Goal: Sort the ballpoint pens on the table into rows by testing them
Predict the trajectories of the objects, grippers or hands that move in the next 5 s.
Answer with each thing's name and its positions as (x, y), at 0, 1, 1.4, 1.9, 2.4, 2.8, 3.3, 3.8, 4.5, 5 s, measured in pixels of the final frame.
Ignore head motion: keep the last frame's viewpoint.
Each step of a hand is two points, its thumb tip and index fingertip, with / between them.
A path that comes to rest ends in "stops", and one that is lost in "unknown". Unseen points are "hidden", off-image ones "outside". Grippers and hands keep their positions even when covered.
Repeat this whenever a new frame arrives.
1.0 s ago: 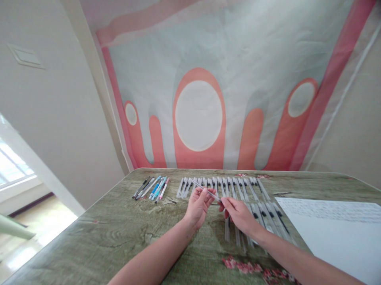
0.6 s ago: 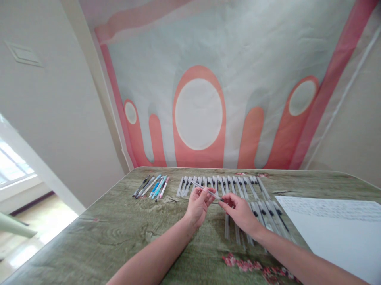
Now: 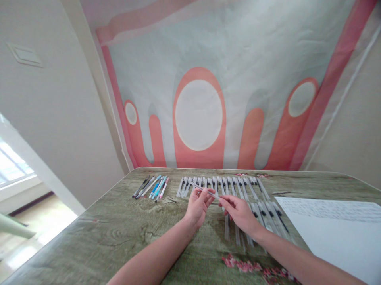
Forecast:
clear pen with black grip: (207, 192) (203, 189) (179, 181) (206, 192) (212, 210) (216, 217) (216, 220) (222, 227) stops
left hand: (206, 191)/(205, 193) (201, 186)/(199, 190) (179, 179)/(180, 182) (207, 192)/(207, 191) (217, 203)/(215, 202) (219, 217)/(218, 206) (219, 218)/(217, 206) (218, 216)/(218, 206) (221, 214)/(219, 206) (194, 187)/(194, 187)
right hand: (222, 201)/(219, 201) (223, 202)/(222, 205) (226, 198)/(224, 203) (221, 205)/(222, 211) (228, 197)/(221, 194) (226, 210)/(223, 208) (226, 213)/(224, 210) (228, 202)/(225, 204) (229, 200)/(226, 203) (259, 174)/(259, 178)

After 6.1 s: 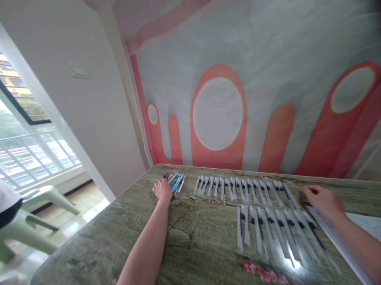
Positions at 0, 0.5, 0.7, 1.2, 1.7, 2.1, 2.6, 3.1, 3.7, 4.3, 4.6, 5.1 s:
clear pen with black grip: hidden hidden hidden (173, 179) (187, 172) (230, 203) (233, 213) (228, 217) stops
left hand: (167, 182)/(167, 180) (169, 183)/(166, 182) (170, 183)/(167, 183) (171, 183)/(167, 184) (188, 169)/(189, 171) (231, 193)/(234, 194) (233, 198)/(238, 203) (234, 198)/(237, 204) (227, 197)/(228, 200) stops
right hand: (304, 190)/(305, 191) (305, 189)/(306, 191) (305, 189)/(305, 190) (303, 189)/(304, 190) (305, 188)/(304, 189) (302, 181)/(301, 182) (233, 190)/(233, 194) (233, 193)/(232, 197) (234, 198)/(235, 200) (236, 199)/(235, 202) (234, 204)/(234, 201) (235, 204)/(235, 202)

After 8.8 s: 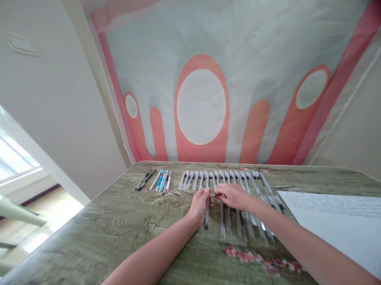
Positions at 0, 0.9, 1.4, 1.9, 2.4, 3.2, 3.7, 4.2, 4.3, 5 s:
clear pen with black grip: (207, 209) (217, 179) (219, 179) (218, 179) (207, 187) (202, 183) stops
left hand: (209, 190)/(211, 192) (213, 189)/(213, 188) (215, 194)/(215, 198) (211, 190)/(217, 198) (204, 184)/(209, 184) (197, 181)/(199, 180) (198, 181)/(199, 180) (198, 181)/(198, 182) (197, 181)/(198, 183) (196, 181)/(197, 185)
right hand: (219, 197)/(218, 199) (216, 181)/(215, 183) (218, 180)/(217, 183) (219, 179)/(216, 180) (211, 189)/(212, 199) (213, 188)/(214, 192) (214, 186)/(215, 192) (215, 184)/(214, 194) (214, 187)/(215, 194) (213, 189)/(213, 196)

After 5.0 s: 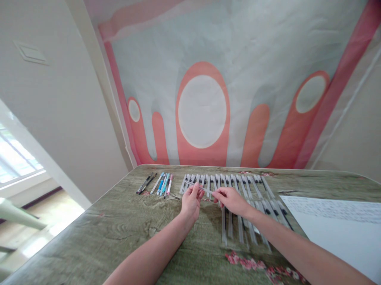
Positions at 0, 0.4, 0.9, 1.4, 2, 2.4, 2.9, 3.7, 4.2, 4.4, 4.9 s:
clear pen with black grip: (203, 189) (202, 189) (202, 189) (176, 183) (197, 187) (213, 213) (213, 217) stops
left hand: (197, 185)/(198, 189) (197, 185)/(197, 188) (197, 185)/(197, 188) (175, 179)/(177, 181) (198, 184)/(199, 188) (216, 207)/(213, 212) (219, 213)/(216, 213) (220, 216)/(215, 206) (217, 215)/(214, 205) (215, 214)/(214, 205) (217, 216)/(215, 207)
right hand: (214, 193)/(214, 200) (218, 196)/(216, 195) (214, 194)/(214, 198) (226, 185)/(227, 190) (213, 203)/(212, 209) (223, 198)/(215, 198) (225, 207)/(219, 207) (224, 202)/(221, 201) (225, 202)/(223, 203) (224, 210)/(221, 211) (221, 212)/(220, 213)

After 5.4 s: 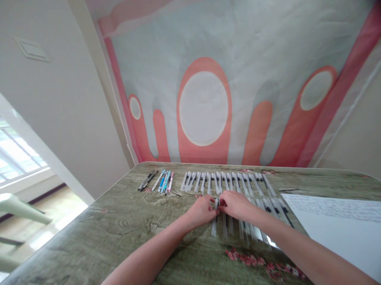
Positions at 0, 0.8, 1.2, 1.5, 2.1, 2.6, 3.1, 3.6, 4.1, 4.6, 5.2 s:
pink and white pen: (171, 182) (171, 182) (171, 182) (171, 182) (168, 179) (172, 178) (218, 184) (217, 185) stops
left hand: (217, 212)/(216, 204) (213, 207)/(215, 204) (180, 178)/(180, 176) (170, 181)/(169, 181) (172, 183)/(166, 183) (173, 181)/(169, 183) (213, 192)/(211, 194) (213, 193)/(212, 195) (212, 193)/(213, 196) (212, 191)/(216, 197) (212, 190)/(217, 198)
right hand: (221, 207)/(224, 207) (225, 194)/(227, 196) (223, 195)/(226, 199) (222, 195)/(225, 199) (221, 197)/(224, 201) (220, 195)/(223, 199) (228, 173)/(226, 180) (226, 175)/(224, 184) (225, 177)/(224, 186) stops

